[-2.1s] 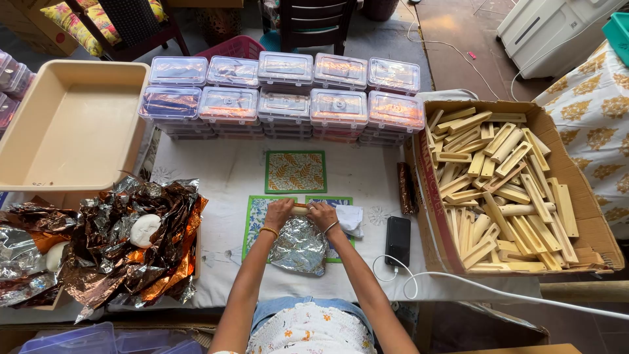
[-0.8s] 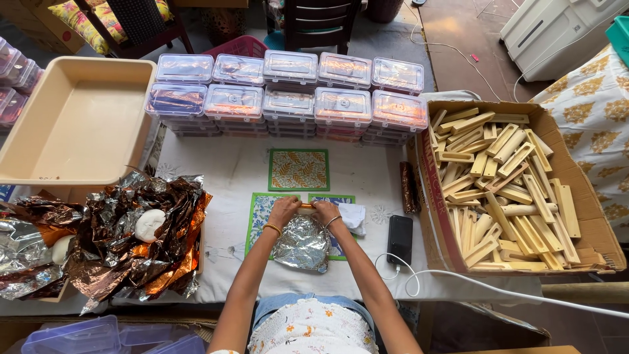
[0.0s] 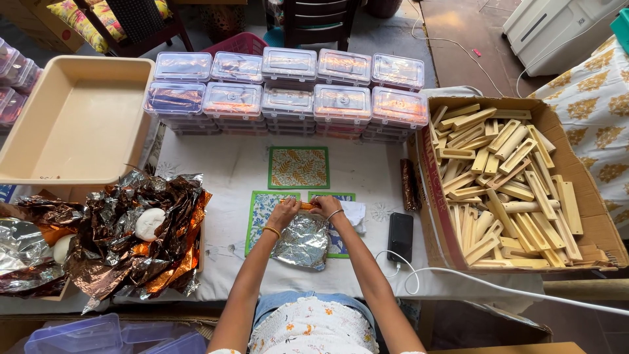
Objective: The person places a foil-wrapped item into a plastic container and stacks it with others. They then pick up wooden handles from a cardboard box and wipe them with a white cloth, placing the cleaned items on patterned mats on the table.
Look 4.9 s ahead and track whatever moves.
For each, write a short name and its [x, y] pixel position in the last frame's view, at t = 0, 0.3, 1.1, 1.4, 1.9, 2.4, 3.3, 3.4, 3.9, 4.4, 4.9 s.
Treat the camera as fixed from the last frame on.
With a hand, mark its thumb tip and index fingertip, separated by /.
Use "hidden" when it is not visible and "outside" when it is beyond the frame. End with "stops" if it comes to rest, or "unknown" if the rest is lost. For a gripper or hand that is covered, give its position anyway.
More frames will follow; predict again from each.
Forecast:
left hand: [294, 206]/[299, 199] [296, 207]/[297, 200] [299, 206]/[298, 202] [298, 210]/[301, 202] [297, 210]/[296, 205] [303, 217]/[299, 205] [297, 212]/[295, 204] [295, 212]/[295, 204] [297, 214]/[296, 206] [295, 220]/[294, 195] [297, 232]/[284, 198]

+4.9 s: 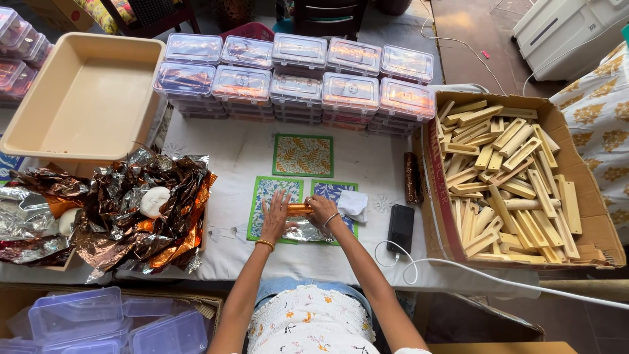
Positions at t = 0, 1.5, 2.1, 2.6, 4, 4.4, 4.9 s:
shiny orange and silver foil wrap: [302, 221] [305, 218] [303, 218] [302, 219] [313, 206] [298, 193] [291, 197]
left hand: [299, 227]/[289, 193] [297, 210]/[296, 204] [298, 215]/[297, 205] [298, 227]/[296, 213] [301, 217]/[307, 188] [252, 237]/[236, 223] [144, 325]/outside
right hand: [309, 215]/[307, 203] [303, 209]/[305, 200] [300, 217]/[305, 205] [303, 230]/[304, 211] [315, 216]/[316, 201] [306, 205]/[309, 191] [301, 208]/[302, 194]

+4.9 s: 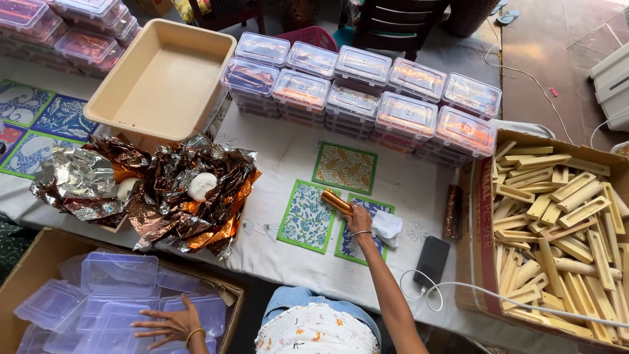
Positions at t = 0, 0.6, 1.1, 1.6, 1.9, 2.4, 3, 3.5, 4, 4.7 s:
shiny orange and silver foil wrap: [337, 203] [337, 202] [363, 194] [372, 197] [376, 196] [377, 200] [380, 205] [372, 198] [369, 196] [368, 204]
clear plastic hinged container: [193, 316] [185, 298] [333, 205] [337, 196] [335, 192] [342, 201] [343, 193] stops
left hand: [183, 291]/[136, 314] [196, 283]/[151, 298] [337, 223]/[344, 196] [334, 224]/[318, 182] [331, 202]/[316, 179] [349, 231]/[340, 192] [343, 209]/[347, 196] [337, 203]/[337, 194] [337, 202]/[337, 195] [302, 156]/[291, 151]
right hand: [344, 215]/[349, 202] [343, 214]/[348, 201] [360, 204]/[370, 198] [366, 206]/[377, 202] [369, 203]/[376, 200] [370, 208]/[376, 206] [374, 207]/[378, 206] [364, 198]/[370, 200] [360, 195]/[368, 200] [359, 204]/[368, 208]

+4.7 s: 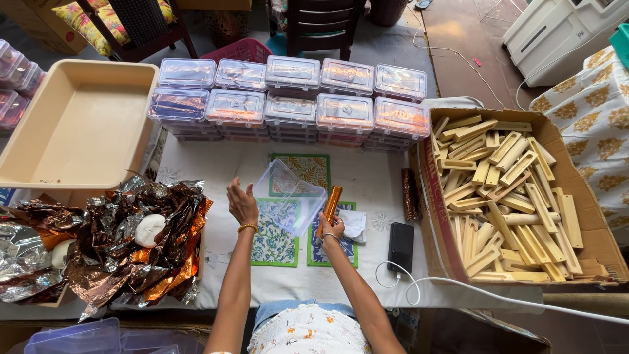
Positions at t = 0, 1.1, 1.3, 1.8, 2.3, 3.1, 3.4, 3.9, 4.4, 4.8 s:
shiny orange and silver foil wrap: [329, 210] [307, 231] [301, 230] [298, 225] [300, 222] [300, 217] [301, 216] [301, 217] [307, 218] [306, 211]
clear plastic hinged container: [299, 206] [306, 215] stops
left hand: [251, 181]/[237, 178] [293, 240]/[296, 230] [294, 238]/[282, 211] [291, 237]/[274, 201] [292, 239]/[281, 202] [291, 237]/[283, 206] [292, 237]/[287, 209] [289, 238]/[289, 205] stops
right hand: [321, 213]/[331, 214] [317, 228]/[320, 211] [315, 224]/[316, 210] [310, 220]/[309, 207] [311, 220]/[310, 208] [322, 213]/[320, 207] [322, 214]/[318, 207] [320, 219]/[321, 204] [320, 217]/[327, 195] [320, 215]/[323, 201]

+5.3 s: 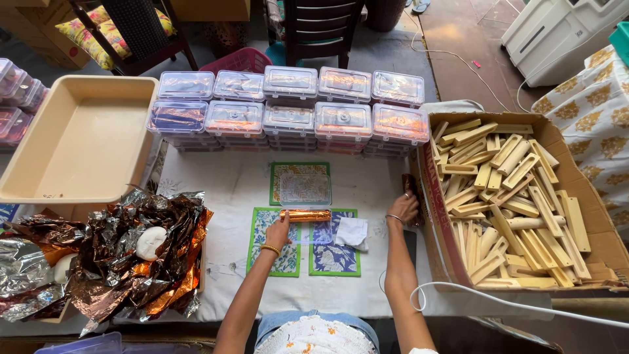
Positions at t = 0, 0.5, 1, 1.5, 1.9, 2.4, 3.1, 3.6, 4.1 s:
shiny orange and silver foil wrap: [306, 215] [304, 210] [302, 229] [297, 244] stops
dark brown foil roll: [410, 198] [408, 196] [345, 199] [313, 213] [312, 219] [307, 216] [307, 218] [305, 215] [307, 226]
left hand: [291, 243]/[286, 209] [290, 243]/[285, 208] [292, 242]/[286, 210] [314, 214]/[314, 206] [315, 221]/[312, 207] [313, 215]/[302, 207] [310, 221]/[305, 210] [290, 216]/[268, 196] [295, 233]/[298, 221]
right hand: [392, 204]/[412, 190] [396, 207]/[412, 203] [348, 208]/[344, 204] [323, 221]/[315, 215] [327, 217]/[313, 219] [311, 231]/[311, 221] [313, 234]/[313, 221] [321, 227]/[323, 213] [322, 227]/[318, 220]

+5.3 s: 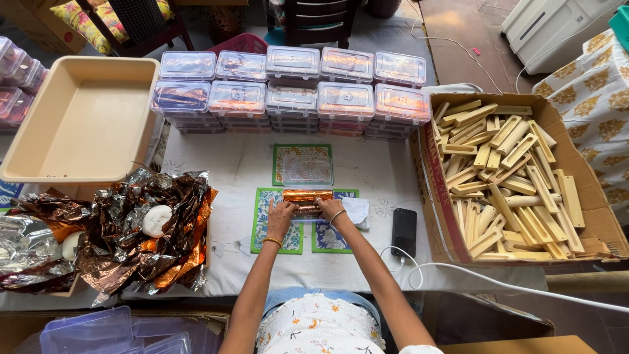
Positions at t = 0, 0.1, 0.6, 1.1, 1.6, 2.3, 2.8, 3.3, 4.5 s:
shiny orange and silver foil wrap: [308, 196] [308, 196] [308, 196] [308, 196] [308, 196] [308, 196] [303, 190] [308, 191] [303, 170]
left hand: [292, 211]/[298, 206] [291, 210]/[297, 207] [291, 211]/[295, 211] [290, 213]/[296, 209] [290, 209]/[294, 205] [296, 224]/[290, 200] [291, 218]/[287, 193] [296, 195]/[288, 180] [293, 192]/[292, 180]
right hand: [320, 213]/[316, 202] [319, 214]/[316, 201] [319, 215]/[316, 209] [327, 188]/[340, 178] [327, 192]/[319, 184] [322, 224]/[318, 195] [319, 210]/[316, 189] [318, 195]/[321, 177] [317, 193]/[321, 177]

